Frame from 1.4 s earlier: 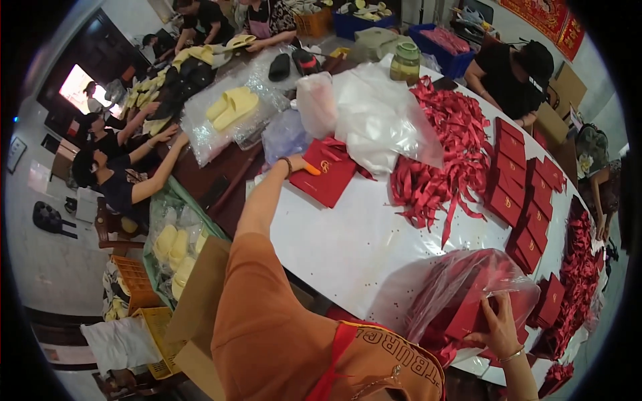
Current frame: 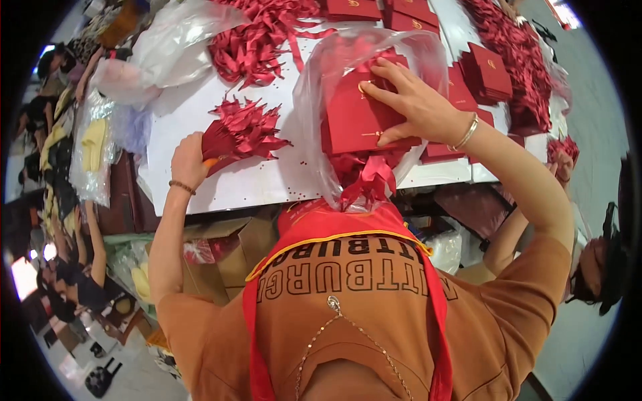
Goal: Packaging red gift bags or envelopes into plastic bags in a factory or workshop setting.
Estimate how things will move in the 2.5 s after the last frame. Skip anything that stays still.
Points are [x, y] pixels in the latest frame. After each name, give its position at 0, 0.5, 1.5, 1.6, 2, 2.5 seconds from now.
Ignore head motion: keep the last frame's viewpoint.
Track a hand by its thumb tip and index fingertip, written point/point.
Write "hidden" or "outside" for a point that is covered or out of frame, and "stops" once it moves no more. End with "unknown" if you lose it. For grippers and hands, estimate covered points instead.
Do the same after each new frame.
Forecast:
stack of red gift bags with ribbon handles: [231, 138] [192, 117] [232, 74] [316, 143] [382, 126] [370, 106]
left hand: [217, 159]/[205, 141] [198, 132]/[170, 122] [131, 81]/[161, 10] [235, 115]/[336, 58] [386, 121]/[405, 125] [369, 94]/[400, 105]
right hand: [385, 137]/[363, 84] [389, 137]/[368, 84] [377, 140]/[361, 87] [372, 142]/[360, 89] [367, 109]/[343, 94] [370, 127]/[357, 92]

